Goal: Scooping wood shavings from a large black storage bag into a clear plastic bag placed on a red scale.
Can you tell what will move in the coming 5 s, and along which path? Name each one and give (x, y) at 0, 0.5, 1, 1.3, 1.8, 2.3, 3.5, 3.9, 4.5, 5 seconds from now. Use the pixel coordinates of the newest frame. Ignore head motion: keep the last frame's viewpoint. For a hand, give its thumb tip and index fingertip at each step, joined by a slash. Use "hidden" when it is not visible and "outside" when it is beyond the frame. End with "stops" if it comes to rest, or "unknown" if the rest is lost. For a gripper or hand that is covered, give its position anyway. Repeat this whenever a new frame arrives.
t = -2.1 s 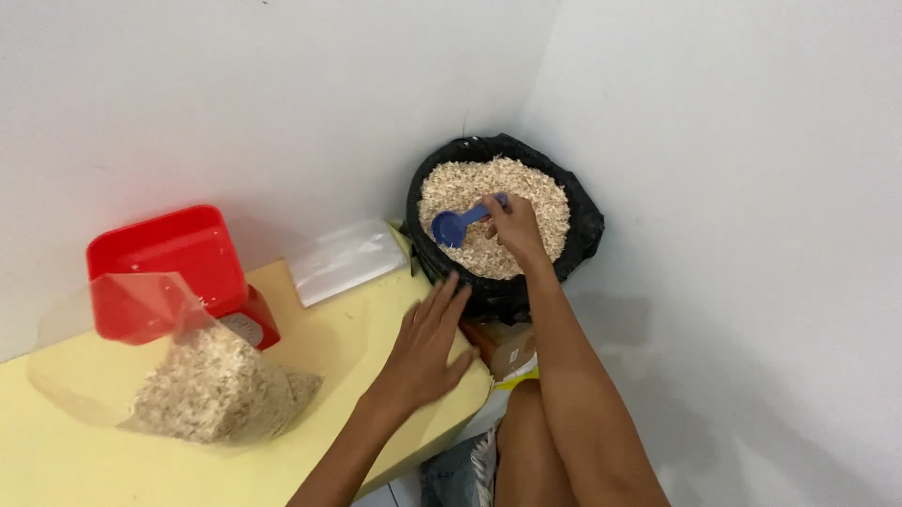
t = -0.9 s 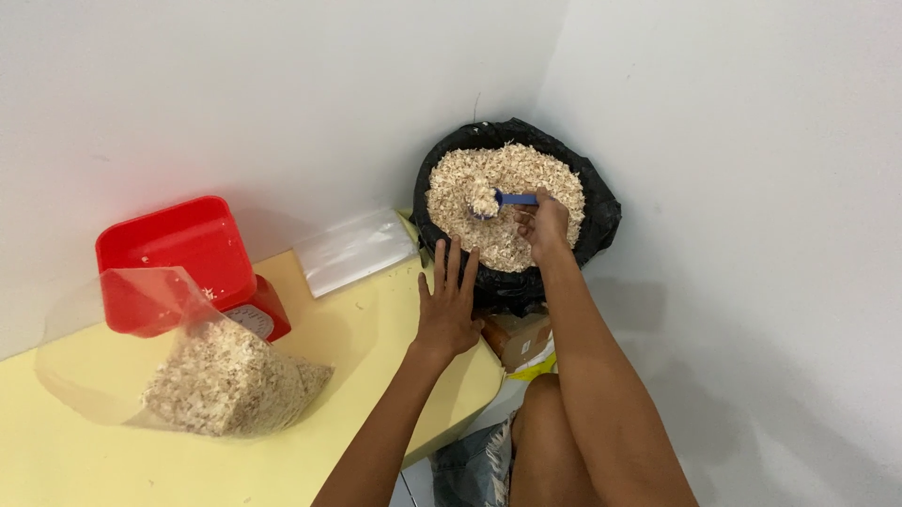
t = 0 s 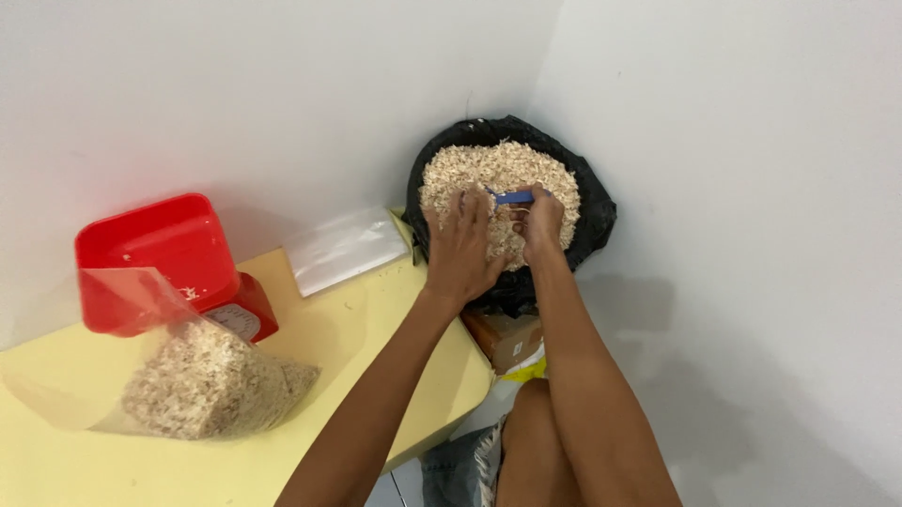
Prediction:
blue plastic measuring scoop: (499, 199) (508, 179) (329, 187) (135, 270) (105, 336) (411, 132) (491, 216) (493, 208) (490, 214) (490, 198)
left hand: (512, 261)/(485, 198) (476, 259)/(468, 195) (29, 372)/(8, 334) outside/(52, 345) (37, 388)/(32, 334) (164, 455)/(43, 385) (488, 326)/(463, 253) (491, 270)/(458, 211) (494, 267)/(483, 226) (466, 297)/(464, 250)
right hand: (540, 184)/(518, 191) (543, 169)/(536, 174) (387, 168)/(365, 169) (160, 227)/(154, 223) (81, 321)/(100, 312) (452, 117)/(432, 121) (520, 205)/(509, 207) (538, 201)/(518, 204) (529, 199)/(508, 205) (532, 189)/(516, 193)

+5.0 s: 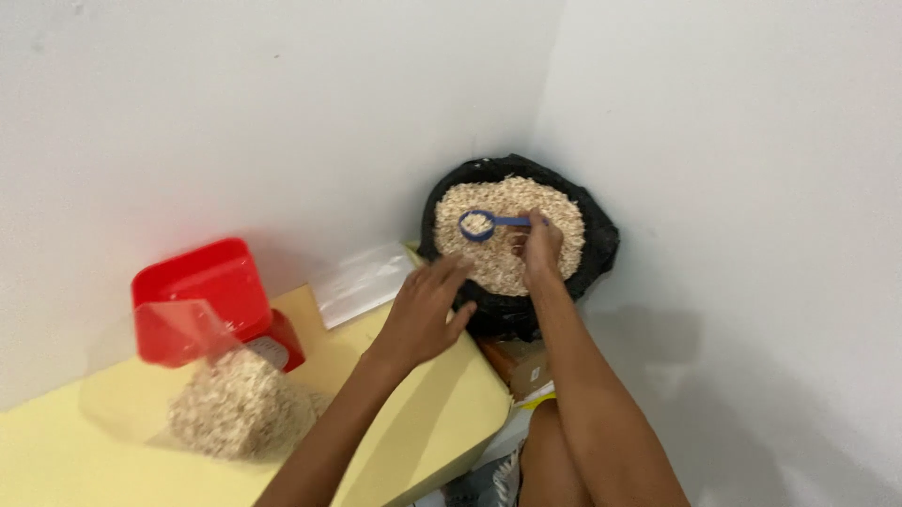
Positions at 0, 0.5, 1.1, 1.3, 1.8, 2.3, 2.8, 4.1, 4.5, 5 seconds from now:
blue plastic measuring scoop: (496, 221) (322, 239) outside outside (20, 461) (378, 183) (500, 224) (496, 233) (500, 234) (504, 230)
left hand: (475, 312)/(472, 267) (132, 378)/(130, 350) (90, 423)/(99, 398) (89, 417)/(94, 390) (99, 414)/(90, 388) (91, 485)/(53, 439) (472, 356)/(454, 299) (512, 277)/(481, 233) (504, 276)/(499, 239) (485, 258)/(480, 202)
right hand: (534, 211)/(520, 215) (403, 206)/(383, 213) (132, 328)/(151, 337) (129, 380)/(148, 381) (152, 374)/(178, 390) (435, 156)/(424, 156) (514, 213)/(509, 217) (537, 220)/(518, 228) (542, 221)/(523, 228) (543, 224)/(526, 229)

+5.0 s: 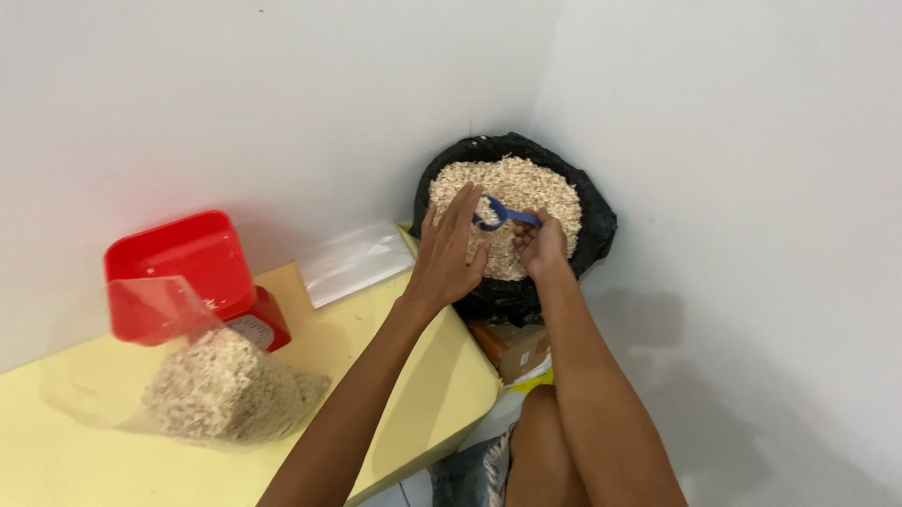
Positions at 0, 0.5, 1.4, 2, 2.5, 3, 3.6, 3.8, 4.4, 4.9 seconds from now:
blue plastic measuring scoop: (505, 214) (523, 205) (120, 333) (273, 199) (496, 239) stops
clear plastic bag of wood shavings: (202, 376) (202, 376) (202, 376) (202, 376) (202, 376) (221, 374) (192, 388) (206, 377) (224, 392) (184, 392)
left hand: (486, 243)/(483, 184) (457, 297)/(457, 254) (55, 382)/(94, 344) (51, 406)/(15, 343) (223, 491)/(155, 389) (264, 449)/(209, 365) (247, 477)/(171, 379) (256, 451)/(195, 372) (261, 465)/(187, 370) (235, 468)/(137, 372)
right hand: (543, 210)/(525, 213) (568, 205)/(546, 205) (133, 308)/(137, 318) (334, 168)/(312, 170) (485, 252)/(501, 224) (266, 469)/(253, 366) (254, 473)/(267, 339) (236, 475)/(240, 353) (262, 470)/(258, 367) (243, 478)/(249, 338)

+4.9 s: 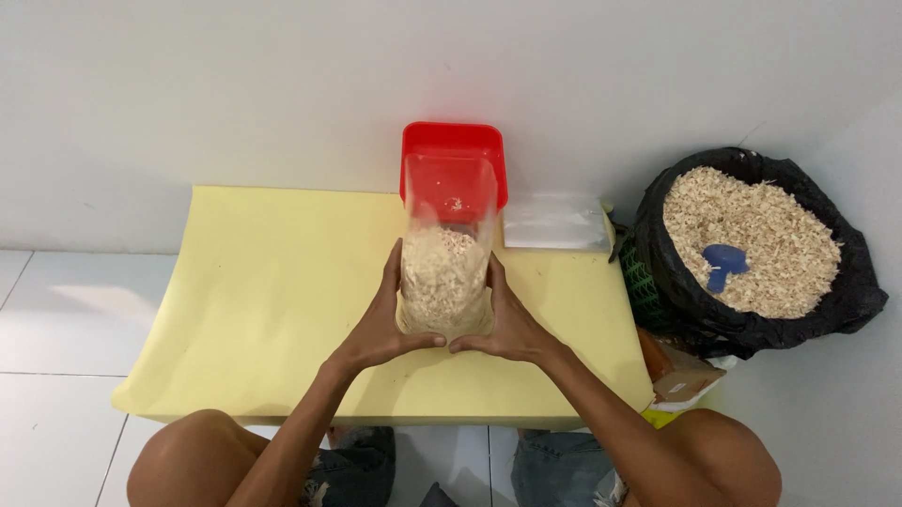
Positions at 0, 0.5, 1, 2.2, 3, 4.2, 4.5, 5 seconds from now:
blue plastic measuring scoop: (723, 265) (723, 265) (723, 265) (723, 265) (716, 263) (715, 242) (767, 227) (728, 237)
clear plastic bag of wood shavings: (445, 265) (455, 249) (449, 259) (448, 262) (438, 255) stops
left hand: (454, 343)/(404, 233) (463, 338)/(421, 233) (457, 346)/(427, 258) (449, 328)/(423, 251) (442, 327)/(420, 265) (704, 331)/(709, 283) (686, 328)/(686, 279) (664, 321)/(680, 277)
right hand: (444, 354)/(480, 246) (447, 340)/(476, 247) (446, 348)/(471, 268) (657, 223)/(670, 198) (722, 251)/(741, 242) (719, 247)/(716, 244) (787, 231)/(771, 224) (758, 232)/(744, 223)

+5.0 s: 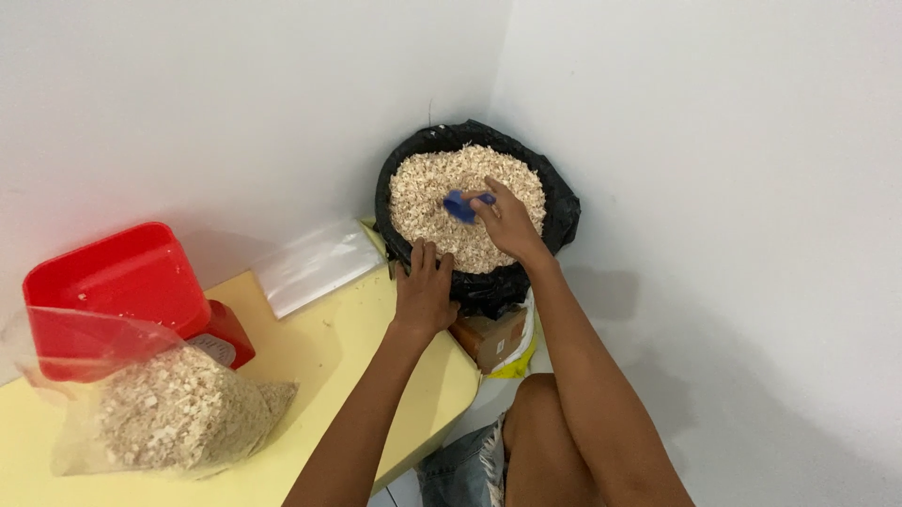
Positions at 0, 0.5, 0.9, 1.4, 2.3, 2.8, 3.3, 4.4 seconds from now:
blue plastic measuring scoop: (465, 206) (519, 186) (494, 203) (488, 196) (475, 194) (488, 191) stops
left hand: (456, 304)/(447, 259) (452, 306)/(447, 261) (447, 308)/(447, 263) (449, 309)/(446, 249) (483, 249)/(454, 194) (483, 233)/(443, 186) (505, 251)/(482, 189) (494, 245)/(470, 190)
right hand: (474, 196)/(465, 191) (516, 187)/(516, 187) (495, 194)/(500, 218) (505, 184)/(510, 194) (495, 176)/(488, 189) (511, 173)/(503, 185) (512, 177)/(499, 187) (510, 181)/(508, 186)

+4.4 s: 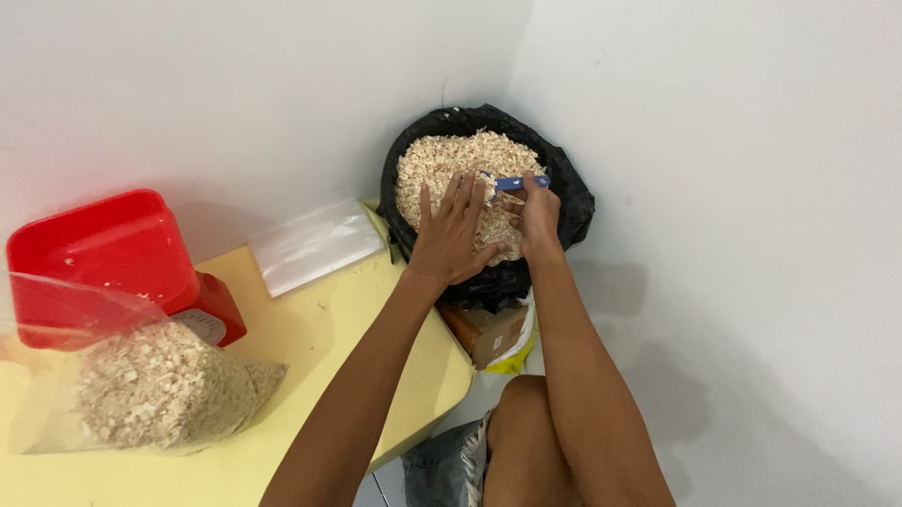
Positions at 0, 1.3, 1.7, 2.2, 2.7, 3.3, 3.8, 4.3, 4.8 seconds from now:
blue plastic measuring scoop: (498, 184) (510, 177) (372, 152) (69, 255) (62, 342) (98, 364) (135, 203) (455, 210) (499, 204)
clear plastic bag of wood shavings: (144, 377) (144, 377) (144, 377) (138, 395) (140, 393) (136, 390) (143, 383) stops
left hand: (504, 241)/(484, 181) (381, 293)/(377, 237) outside outside outside outside outside (309, 434)/(329, 405) (521, 295)/(468, 266)
right hand: (526, 174)/(524, 179) (538, 171)/(530, 180) (403, 142)/(393, 147) (68, 199)/(93, 231) (16, 322)/(69, 306) (63, 375)/(99, 336) (162, 161)/(184, 185) (463, 183)/(468, 211) (508, 186)/(503, 201)

